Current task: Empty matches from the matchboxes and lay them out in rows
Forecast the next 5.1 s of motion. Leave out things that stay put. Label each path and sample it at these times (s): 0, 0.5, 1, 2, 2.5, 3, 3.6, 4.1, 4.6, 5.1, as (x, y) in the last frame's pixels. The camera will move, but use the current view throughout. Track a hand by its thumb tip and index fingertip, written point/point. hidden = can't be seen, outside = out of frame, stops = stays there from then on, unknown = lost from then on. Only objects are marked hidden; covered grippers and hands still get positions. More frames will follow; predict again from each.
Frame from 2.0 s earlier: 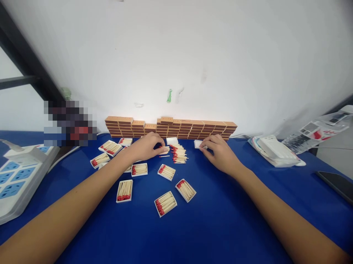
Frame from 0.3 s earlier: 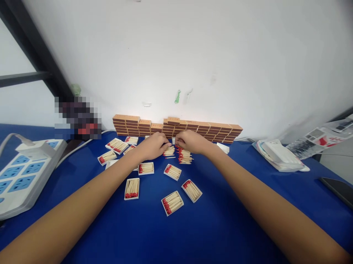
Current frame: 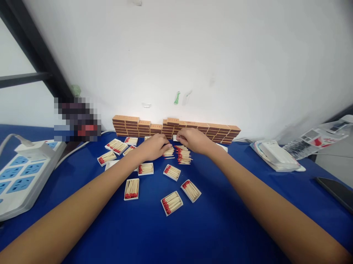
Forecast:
empty white matchbox tray: (176, 138) (232, 146) (237, 159) stops
white matchbox tray with matches: (172, 172) (172, 172) (173, 173) (168, 159) (168, 159) (169, 154) (189, 147) (194, 144) (196, 143) (218, 147)
left hand: (172, 145)/(170, 148) (174, 145)/(171, 145) (175, 187)/(165, 177) (165, 154)/(166, 147) (165, 158)/(164, 152) (169, 166)/(169, 146) (168, 159)/(172, 147) (175, 167)/(173, 138) (175, 162)/(175, 142) (170, 167)/(170, 146)
right hand: (179, 138)/(179, 142) (232, 144)/(237, 150) (194, 175)/(204, 175) (176, 158)/(171, 150) (172, 165)/(169, 155) (172, 160)/(172, 152) (192, 153)/(191, 146) (197, 149)/(197, 143) (199, 148)/(199, 142) (221, 150)/(221, 141)

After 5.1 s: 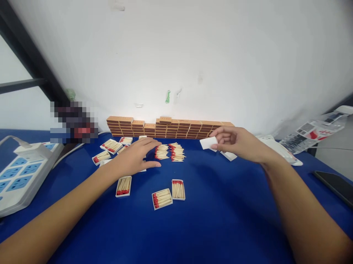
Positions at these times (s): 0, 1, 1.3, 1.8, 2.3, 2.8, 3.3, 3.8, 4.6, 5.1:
white matchbox tray with matches: (208, 143) (223, 149) stops
white matchbox tray with matches: (178, 189) (178, 189) (179, 186) (182, 174) (178, 164) (178, 158) (177, 159) (181, 151) (218, 148) (215, 157)
white matchbox tray with matches: (162, 199) (164, 204) (164, 199) (163, 186) (163, 186) (164, 186) (164, 186) (163, 186) (169, 191) (163, 181)
left hand: (161, 165)/(162, 145) (166, 223)/(164, 189) (164, 212)/(160, 192) (165, 193)/(161, 186) (164, 193)/(161, 185) (164, 193)/(162, 186) (164, 193)/(163, 185) (164, 194)/(167, 180) (183, 205)/(183, 175) (160, 185)/(157, 179)
right hand: (209, 146)/(211, 138) (191, 202)/(174, 180) (181, 195)/(170, 182) (180, 180)/(182, 174) (179, 168)/(172, 164) (184, 157)/(177, 154) (181, 162)/(176, 155) (184, 156)/(183, 148) (216, 149)/(221, 152) (199, 154)/(196, 152)

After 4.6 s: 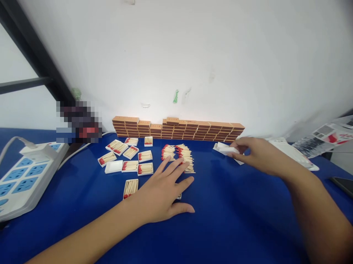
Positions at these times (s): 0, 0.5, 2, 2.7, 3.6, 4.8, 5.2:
white matchbox tray with matches: (229, 151) (229, 161) stops
white matchbox tray with matches: (179, 196) (172, 184) (169, 164) (168, 163) (233, 132) (232, 152) (233, 158)
white matchbox tray with matches: (146, 169) hidden hidden hidden hidden (146, 168) (165, 186)
left hand: (194, 211)/(193, 179) (168, 188)/(165, 182) (170, 167)/(169, 162) (160, 158)/(159, 155) (169, 169)/(169, 153) (147, 176)/(143, 166) (164, 194)/(162, 186)
right hand: (227, 152)/(232, 154) (210, 157)/(206, 154) (175, 157)/(170, 161) (172, 167)/(165, 161) (236, 133)/(235, 126) (221, 149)/(221, 153) (190, 177)/(184, 174)

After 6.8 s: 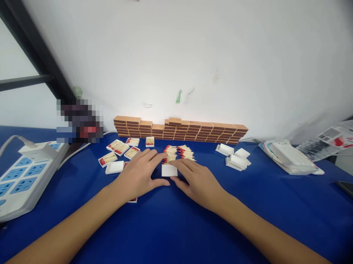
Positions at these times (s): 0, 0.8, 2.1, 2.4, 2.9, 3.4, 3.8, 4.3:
white matchbox tray with matches: (169, 170) (240, 152) stops
white matchbox tray with matches: (132, 199) (132, 199) (172, 203) (182, 197) (189, 193) (192, 179) (192, 174) (191, 174)
left hand: (169, 181)/(168, 159) (161, 174)/(160, 150) (175, 213)/(166, 201) (184, 216)/(176, 196) (171, 195)/(176, 181) (169, 186)/(173, 178) stops
right hand: (175, 176)/(169, 166) (241, 154)/(235, 147) (195, 190)/(188, 187) (183, 225)/(178, 205) (190, 203)/(190, 193) (196, 183)/(191, 185) (196, 175)/(191, 170) (198, 179)/(189, 171)

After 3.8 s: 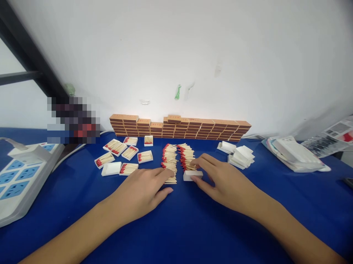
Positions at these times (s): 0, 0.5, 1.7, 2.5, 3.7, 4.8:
white matchbox tray with matches: (192, 175) (191, 175) (223, 161) (226, 166) stops
white matchbox tray with matches: (145, 156) (145, 156) (145, 157) (170, 174) (199, 195) (196, 186)
left hand: (168, 187)/(171, 179) (168, 187)/(173, 177) (150, 155)/(146, 147) (172, 181)/(171, 170) (189, 207)/(185, 190) (188, 188)/(190, 173)
right hand: (197, 175)/(191, 170) (199, 179)/(189, 171) (221, 164)/(223, 163) (194, 179)/(185, 165) (209, 200)/(203, 200) (200, 188)/(196, 181)

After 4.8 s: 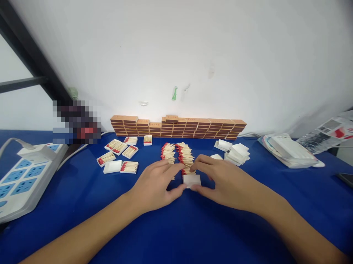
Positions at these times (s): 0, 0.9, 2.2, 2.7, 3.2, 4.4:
white matchbox tray with matches: (191, 180) (226, 154) (230, 161) (230, 161) (230, 161) hidden
white matchbox tray with matches: (129, 167) (129, 167) (166, 194) (164, 187) (166, 179) (198, 147)
left hand: (184, 183)/(187, 170) (190, 188)/(193, 157) (178, 219)/(167, 185) (162, 196)/(164, 182) (162, 173)/(160, 167) (166, 187)/(165, 177)
right hand: (196, 184)/(193, 177) (225, 158)/(226, 150) (175, 212)/(166, 192) (167, 193)/(167, 189) (173, 182)/(168, 172) (204, 153)/(202, 141)

